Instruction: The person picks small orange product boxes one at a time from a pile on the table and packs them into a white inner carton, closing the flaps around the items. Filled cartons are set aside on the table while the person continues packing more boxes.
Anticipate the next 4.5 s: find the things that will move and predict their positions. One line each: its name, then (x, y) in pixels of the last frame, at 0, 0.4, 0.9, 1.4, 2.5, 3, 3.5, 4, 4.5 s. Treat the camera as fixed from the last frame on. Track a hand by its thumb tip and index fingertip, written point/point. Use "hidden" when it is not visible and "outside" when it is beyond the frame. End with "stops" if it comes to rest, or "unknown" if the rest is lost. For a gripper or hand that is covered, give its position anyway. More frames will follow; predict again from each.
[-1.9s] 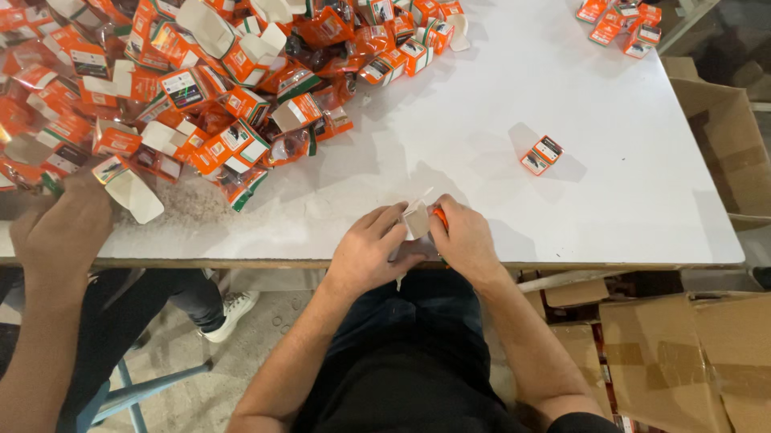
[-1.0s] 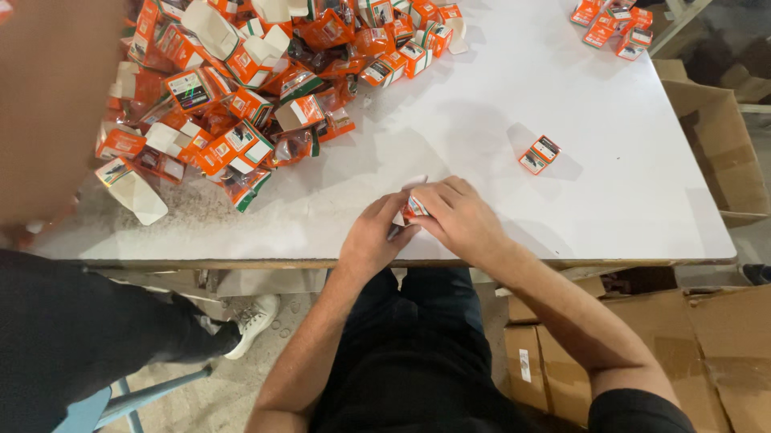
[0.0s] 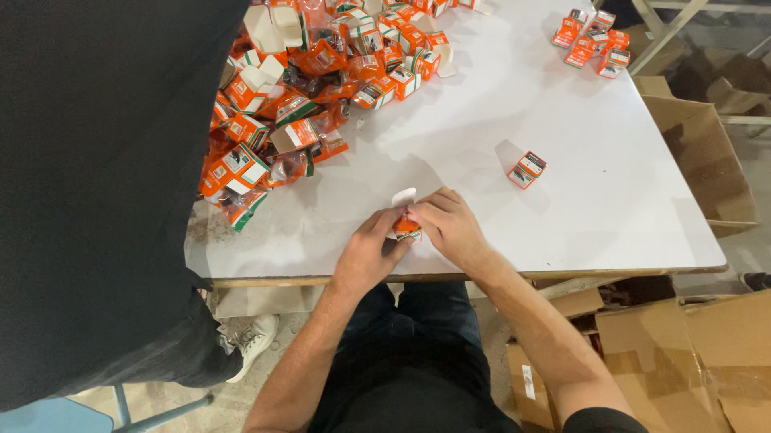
small orange carton: (406, 225) (409, 227) (414, 221) (418, 237) (504, 168) stops
small orange carton: (240, 170) (240, 170) (240, 170) (240, 170) (247, 171) (248, 205) (399, 224) (401, 252) (408, 251)
orange plastic parts packet: hidden hidden hidden hidden hidden (301, 203) (449, 230) (429, 233) (428, 227)
left hand: (412, 239)/(402, 208) (408, 251)/(404, 224) (409, 246)/(406, 232) (411, 250)/(397, 230) (266, 191)/(235, 150) (265, 215)/(221, 197) (403, 243)/(381, 212) (394, 267)/(404, 255) (413, 273)/(394, 256)
right hand: (415, 217)/(414, 212) (413, 237)/(410, 223) (419, 244)/(411, 226) (420, 249)/(413, 228) (412, 219)/(410, 206) (303, 215)/(304, 196) (443, 219)/(439, 222) (423, 242)/(422, 215) (416, 226)/(422, 213)

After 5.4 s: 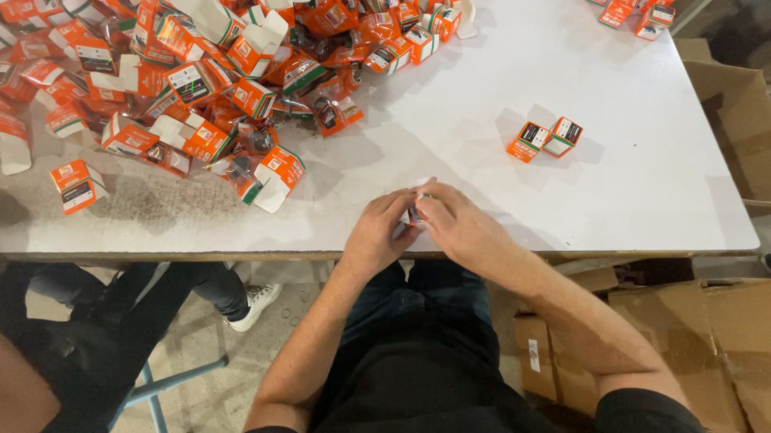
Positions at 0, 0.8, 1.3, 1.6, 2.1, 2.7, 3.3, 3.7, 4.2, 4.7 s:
small orange carton: (411, 214) (421, 210) (421, 208) (425, 216) (425, 214) (511, 131) stops
small orange carton: (278, 173) (278, 173) (278, 173) (278, 173) (278, 173) (380, 192) (346, 205) (359, 205) (433, 227) (423, 216)
orange plastic parts packet: (335, 111) (335, 111) (335, 111) (335, 111) (335, 111) (335, 111) (354, 144) (433, 215) (463, 213) (442, 205)
left hand: (419, 231)/(418, 195) (417, 229)/(412, 199) (419, 232)/(422, 215) (420, 232)/(414, 218) (416, 235)/(422, 220) (370, 208)/(368, 188) (343, 227)/(324, 189) (369, 214)/(340, 203) (418, 240)/(444, 211) (428, 240)/(409, 224)
right hand: (429, 227)/(417, 207) (431, 227)/(432, 199) (434, 226)/(429, 207) (433, 225)/(426, 204) (427, 230)/(425, 212) (430, 190)/(429, 164) (351, 149)/(344, 127) (436, 226)/(434, 203) (457, 208)/(451, 190) (439, 199)/(438, 190)

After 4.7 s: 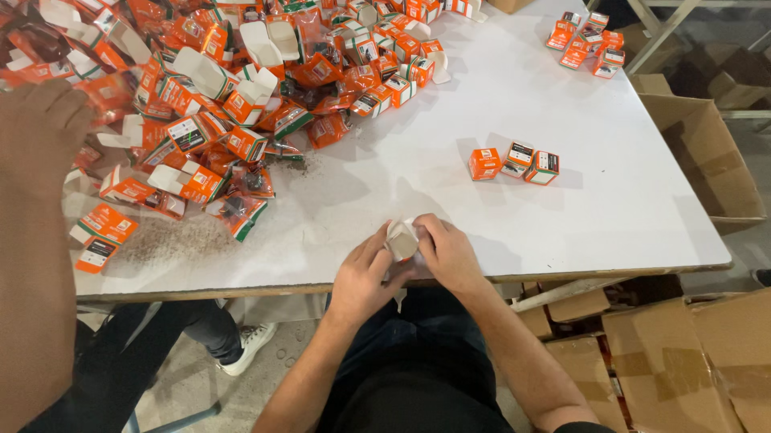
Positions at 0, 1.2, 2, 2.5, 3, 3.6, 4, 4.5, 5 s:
small orange carton: (401, 244) (401, 245) (398, 242) (404, 246) (404, 248) (463, 175) (458, 170) stops
small orange carton: (193, 132) (193, 132) (193, 132) (193, 132) (193, 132) (193, 132) (193, 132) (192, 168) (355, 210)
small orange carton: hidden hidden hidden hidden hidden hidden hidden (214, 145) (389, 201)
orange plastic parts packet: (422, 233) (399, 243) hidden hidden hidden hidden hidden hidden hidden
orange plastic parts packet: (239, 213) (239, 213) (239, 213) (239, 213) (239, 213) (237, 212) (285, 217) (362, 243) (411, 234)
left hand: (409, 267)/(390, 252) (394, 266)/(395, 236) (394, 262)/(398, 246) (401, 263)/(386, 252) (399, 266)/(394, 249) (270, 225)/(254, 203) (239, 188)/(231, 177) (205, 179)/(165, 157) (352, 223)/(335, 177)
right hand: (418, 228)/(417, 220) (414, 240)/(408, 228) (412, 259)/(408, 235) (409, 256)/(408, 232) (406, 258)/(403, 244) (438, 227)/(439, 201) (289, 237)/(276, 199) (378, 251)/(364, 232) (402, 213)/(402, 188)

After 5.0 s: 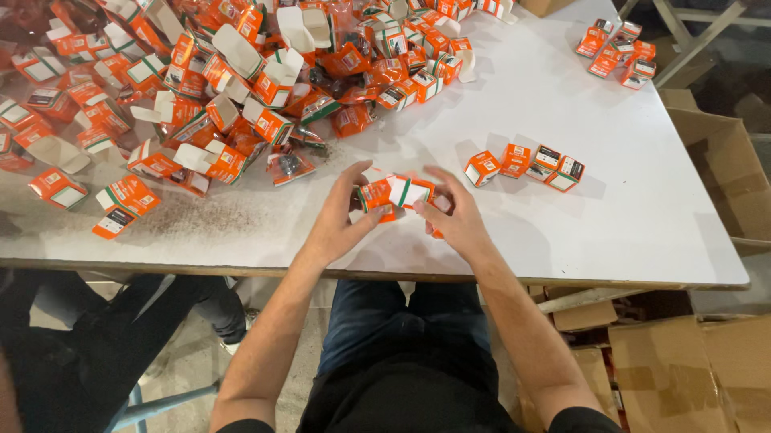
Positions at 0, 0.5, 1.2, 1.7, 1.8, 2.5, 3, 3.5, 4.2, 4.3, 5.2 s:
small orange carton: (377, 200) (400, 233) (407, 242) (411, 238) (406, 238) (412, 239) (420, 235) (418, 233) (416, 237) (417, 234) (472, 156)
small orange carton: (271, 125) (271, 125) (271, 125) (271, 125) (271, 125) (271, 125) (271, 125) (271, 125) (271, 125) (271, 125) (303, 143)
small orange carton: (413, 192) (424, 136) hidden hidden hidden hidden hidden hidden hidden hidden hidden
orange plastic parts packet: (435, 226) (440, 223) (425, 230) (448, 233) (419, 235) (411, 238) (423, 233) hidden hidden hidden hidden
orange plastic parts packet: (290, 166) (290, 166) (290, 166) (290, 166) (290, 166) (290, 166) (290, 166) (290, 166) (290, 166) (290, 166) (418, 265)
left hand: (377, 211)/(364, 164) (394, 256)/(397, 223) (413, 253)/(407, 227) (422, 255)/(416, 210) (416, 255)/(415, 208) (415, 254)/(411, 221) (417, 252)/(418, 235) (410, 254)/(409, 242) (409, 256)/(410, 247) (399, 251)/(402, 232) (325, 151)/(310, 148)
right hand: (425, 205)/(427, 181) (420, 229)/(427, 203) (417, 228)/(425, 217) (434, 254)/(435, 234) (428, 259)/(409, 239) (419, 252)/(419, 234) (430, 245)/(436, 220) (421, 245)/(431, 216) (428, 258)/(419, 244) (427, 251)/(421, 239) (417, 265)/(407, 244)

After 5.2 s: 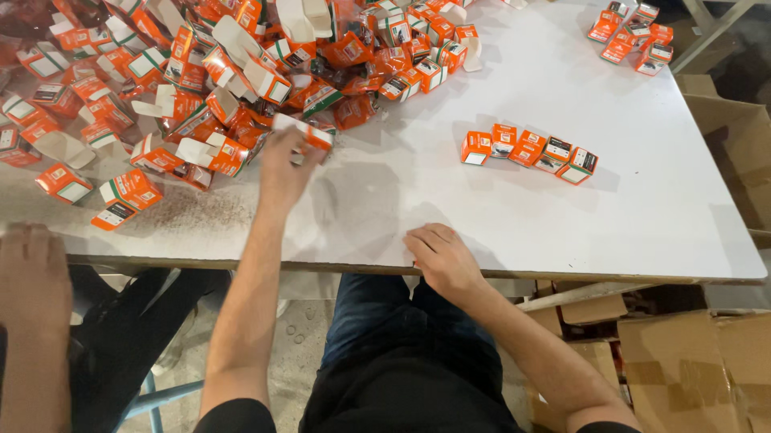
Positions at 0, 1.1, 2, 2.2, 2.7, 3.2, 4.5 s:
small orange carton: (304, 136) (421, 221) (418, 231) (413, 234) (427, 226) (424, 226) (421, 231)
orange plastic parts packet: (418, 261) (447, 227) (420, 226) (417, 230) (427, 225) hidden hidden
left hand: (324, 144)/(308, 142) (421, 238)/(411, 218) (416, 247)/(419, 217) (415, 253)/(416, 207) (426, 244)/(421, 227) (421, 246)/(417, 228) (416, 245)/(407, 213)
right hand: (419, 260)/(407, 240) (432, 233)/(446, 214) (432, 241)/(423, 224) (429, 239)/(422, 227) (450, 238)/(451, 212) (433, 237)/(441, 197) (422, 240)/(418, 220)

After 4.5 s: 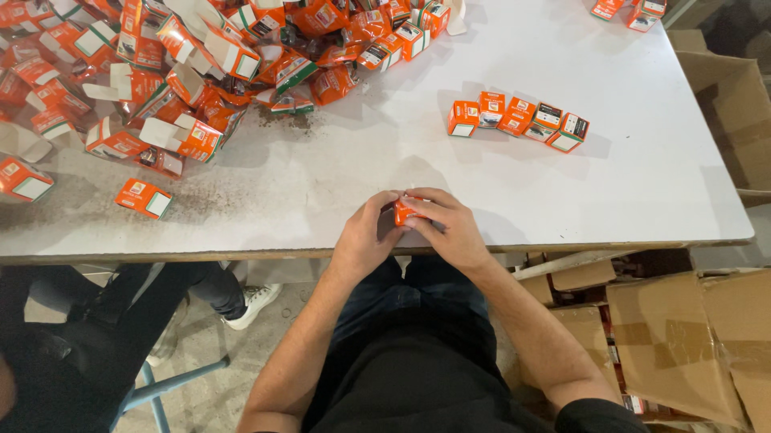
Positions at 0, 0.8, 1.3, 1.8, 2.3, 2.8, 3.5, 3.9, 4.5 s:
small orange carton: (408, 212) (440, 174) (490, 139) stops
small orange carton: hidden hidden hidden hidden (263, 102) (387, 202) (407, 209) (407, 206) (399, 200)
orange plastic parts packet: hidden hidden hidden (378, 159) (447, 219) (455, 219) (444, 204) (444, 221) (405, 191)
orange plastic parts packet: (292, 69) (292, 69) (314, 109) (339, 172) stops
orange plastic parts packet: hidden (288, 104) (315, 141) (368, 136) stops
left hand: (405, 227)/(393, 194) (363, 164)/(359, 140) (330, 128)/(310, 90) (280, 122)/(293, 83) (267, 113)/(278, 97) (394, 218)/(382, 180) (399, 209)/(389, 202) (412, 224)/(403, 188) (407, 226)/(395, 172)
right hand: (411, 222)/(405, 200) (439, 194)/(435, 163) (445, 188)/(448, 162) (364, 169)/(370, 119) (442, 238)/(432, 219) (436, 212)/(445, 213) (430, 195)/(435, 187) (439, 243)/(449, 203) (424, 229)/(402, 202)

